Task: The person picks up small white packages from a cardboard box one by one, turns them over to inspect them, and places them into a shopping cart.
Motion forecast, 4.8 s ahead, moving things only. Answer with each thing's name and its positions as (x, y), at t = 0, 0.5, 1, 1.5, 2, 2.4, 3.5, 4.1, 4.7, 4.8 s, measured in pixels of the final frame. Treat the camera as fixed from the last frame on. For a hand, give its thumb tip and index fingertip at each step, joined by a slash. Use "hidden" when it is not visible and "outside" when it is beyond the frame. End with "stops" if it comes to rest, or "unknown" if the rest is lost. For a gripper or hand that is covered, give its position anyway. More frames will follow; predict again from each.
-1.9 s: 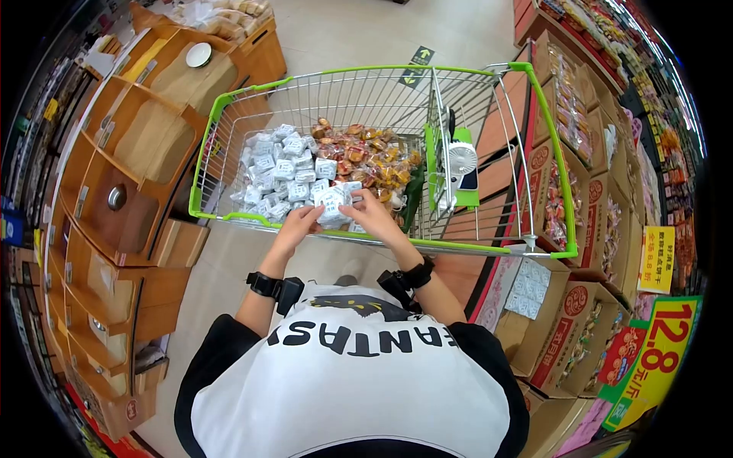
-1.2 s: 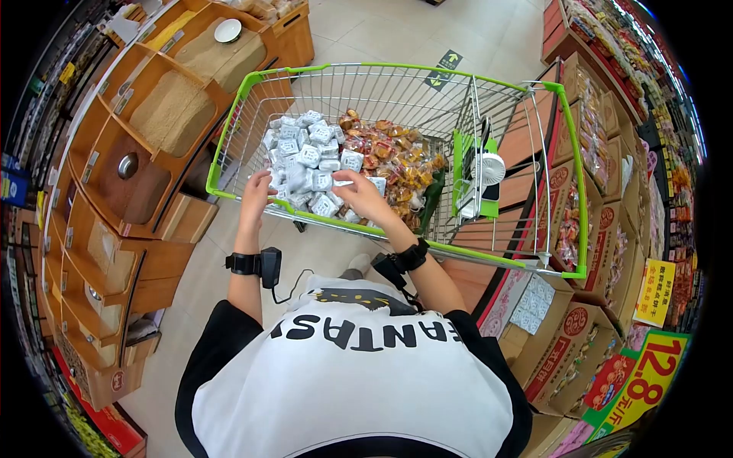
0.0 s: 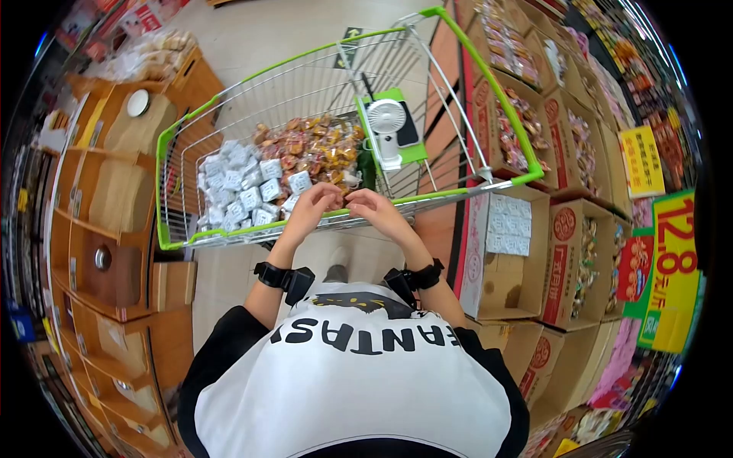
left hand: (332, 194)/(340, 190) (418, 205)/(422, 204) (492, 229)/(495, 230) (510, 237)/(510, 240) (504, 238)/(503, 241) (504, 236)/(503, 239) (503, 233)/(503, 237) (501, 231)/(500, 236) unknown
right hand: (353, 203)/(349, 195) (437, 213)/(432, 204) (511, 237)/(505, 230) (519, 253)/(511, 250) (503, 247)/(490, 246) (501, 247)/(487, 248) (490, 241)/(488, 241) (491, 240)/(488, 242) (494, 243)/(492, 244) (496, 244)/(494, 245)

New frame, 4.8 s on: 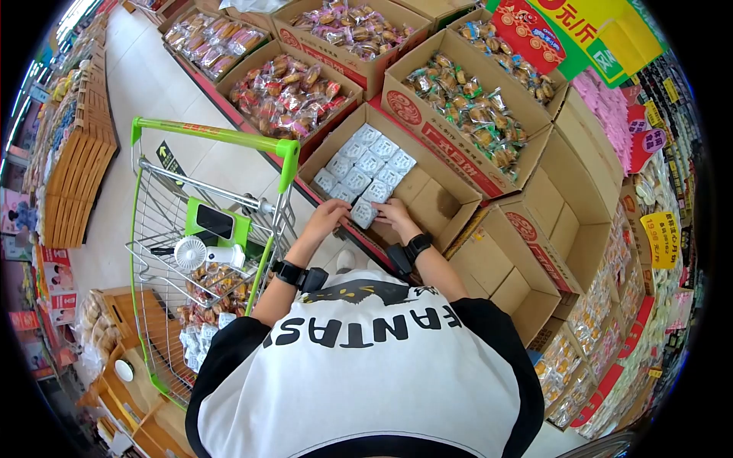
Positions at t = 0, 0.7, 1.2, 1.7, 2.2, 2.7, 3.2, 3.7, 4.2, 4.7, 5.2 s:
bunch of small white packages: (368, 204) (362, 202) (333, 215) (312, 227) (303, 244) (290, 269) (279, 314) (245, 318) (208, 350) (206, 369) (204, 384)
left hand: (343, 205)/(350, 206) (355, 214)/(356, 200) (317, 229)/(320, 215) (305, 243)/(298, 219) (298, 255)/(285, 231) (282, 279)/(268, 256) (285, 326)/(254, 301) (264, 328)/(228, 301) (216, 365)/(200, 350) (201, 379)/(203, 377) (198, 394)/(205, 390)
right hand: (371, 200)/(374, 198) (370, 202)/(370, 193) (352, 208)/(352, 191) (330, 231)/(330, 212) (325, 256)/(322, 226) (302, 291)/(304, 252) (295, 316)/(279, 296) (264, 325)/(242, 303) (216, 359)/(203, 339) (199, 368)/(195, 353) (194, 384)/(190, 373)

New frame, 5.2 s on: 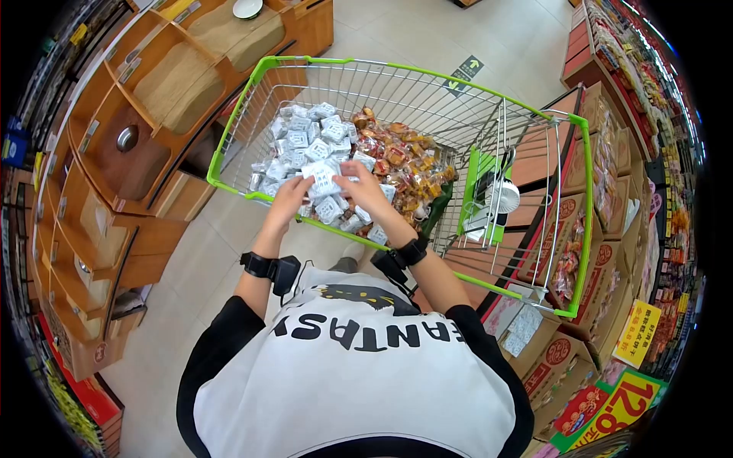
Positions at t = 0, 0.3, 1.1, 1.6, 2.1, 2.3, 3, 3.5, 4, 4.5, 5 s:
bunch of small white packages: (322, 180) (315, 156) hidden hidden hidden hidden hidden hidden hidden hidden hidden
left hand: (311, 175)/(315, 183) (286, 149)/(290, 146) (371, 194)/(379, 193) (446, 239)/(452, 236) (496, 298)/(499, 296) (513, 327)/(515, 326) (522, 361)/(520, 362) (522, 357)/(521, 359) (519, 355)/(516, 356) (508, 358)/(515, 361) (504, 349)/(507, 354)
right hand: (334, 175)/(341, 162) (341, 152)/(346, 131) (398, 204)/(393, 197) (447, 256)/(445, 246) (495, 310)/(496, 300) (506, 332)/(506, 323) (519, 364)/(519, 358) (513, 372)/(514, 368) (512, 369)/(510, 365) stops

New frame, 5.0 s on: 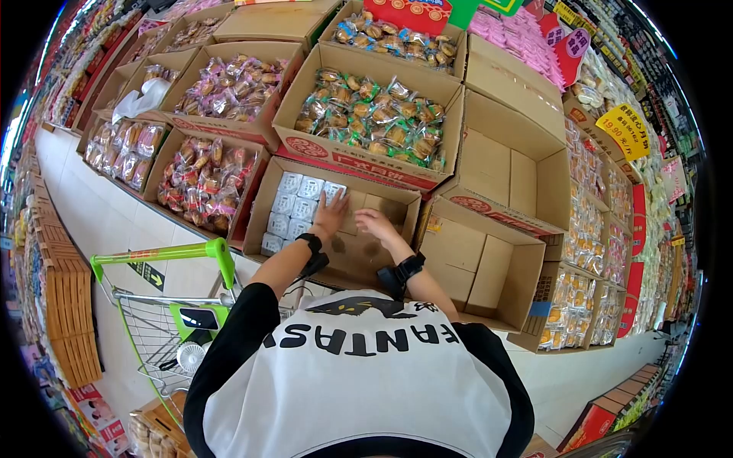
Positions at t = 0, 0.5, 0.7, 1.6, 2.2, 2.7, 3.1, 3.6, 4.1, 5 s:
bunch of small white packages: (332, 195) (332, 195) (332, 195) (332, 191) (314, 216) (299, 255) (289, 288) (290, 329) (310, 308) (257, 432)
left hand: (339, 212)/(346, 199) (338, 213)/(342, 201) (336, 213)/(341, 201) (335, 202)/(332, 188) (327, 241)/(320, 233) (312, 285)/(303, 278) (290, 311)/(278, 307) (289, 349)/(272, 345) (305, 333)/(290, 325) (269, 442)/(241, 431)
right hand: (358, 212)/(354, 211) (360, 213)/(356, 211) (360, 214)/(355, 213) (360, 217)/(355, 215) (329, 217)/(323, 209) (297, 254)/(291, 241) (298, 278)/(289, 266) (297, 335)/(277, 310) (320, 309)/(299, 285) (264, 440)/(247, 434)

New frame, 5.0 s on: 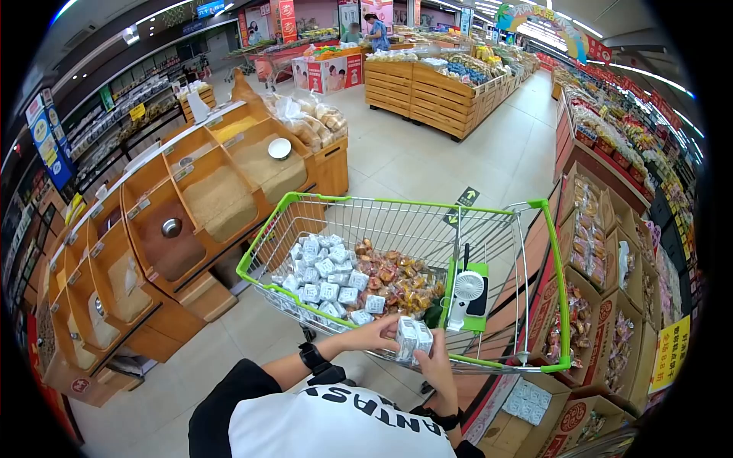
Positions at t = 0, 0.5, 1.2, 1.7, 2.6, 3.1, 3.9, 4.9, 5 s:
bunch of small white packages: (413, 340) (348, 299) (324, 293) (317, 267) hidden hidden hidden hidden hidden
left hand: (398, 347)/(411, 316) (342, 304)/(339, 286) (314, 287)/(315, 288) (310, 272)/(301, 259) (363, 298)/(368, 298) (402, 318)/(407, 318) (456, 352)/(462, 351) (505, 432)/(502, 432) (506, 432)/(503, 431)
right hand: (412, 348)/(423, 333) (355, 301)/(360, 293) (327, 290)/(335, 285) (327, 276)/(343, 264) outside/(459, 419) unknown

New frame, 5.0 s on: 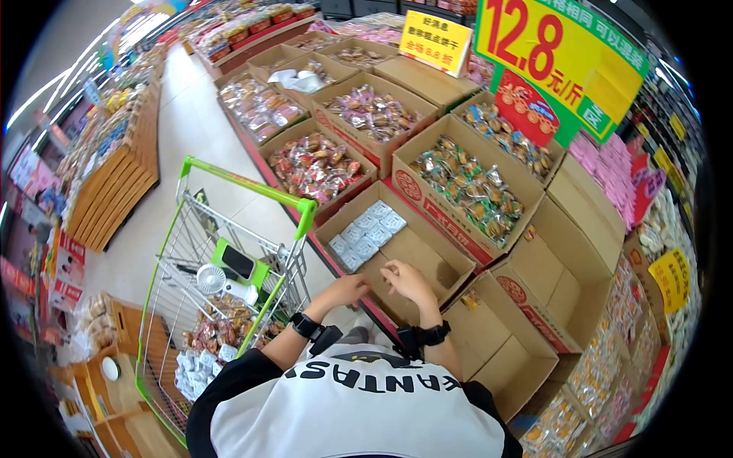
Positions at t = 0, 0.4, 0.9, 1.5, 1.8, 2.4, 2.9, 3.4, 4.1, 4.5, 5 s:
bunch of small white packages: (359, 253) (359, 253) (359, 253) (359, 253) (359, 253) (359, 253) (367, 244) (366, 241) (365, 242) (373, 237) (399, 249)
left hand: (367, 284)/(369, 284) (374, 272)/(375, 271) (369, 264)/(370, 254) (367, 257)/(370, 236) (366, 257)/(370, 237) (364, 254)/(373, 234) (367, 257)/(372, 250) (363, 255)/(366, 251) (361, 257)/(361, 253) (372, 258)/(376, 250) (388, 272)/(398, 263)
right hand: (383, 269)/(386, 266) (381, 270)/(384, 270) (378, 272)/(382, 272) (386, 269)/(388, 268) (386, 268)/(389, 267) (388, 270)/(389, 270) (388, 271)/(391, 270) (389, 269)/(391, 268) (392, 268)/(394, 269) (389, 263)/(394, 262) (397, 247)/(406, 241)

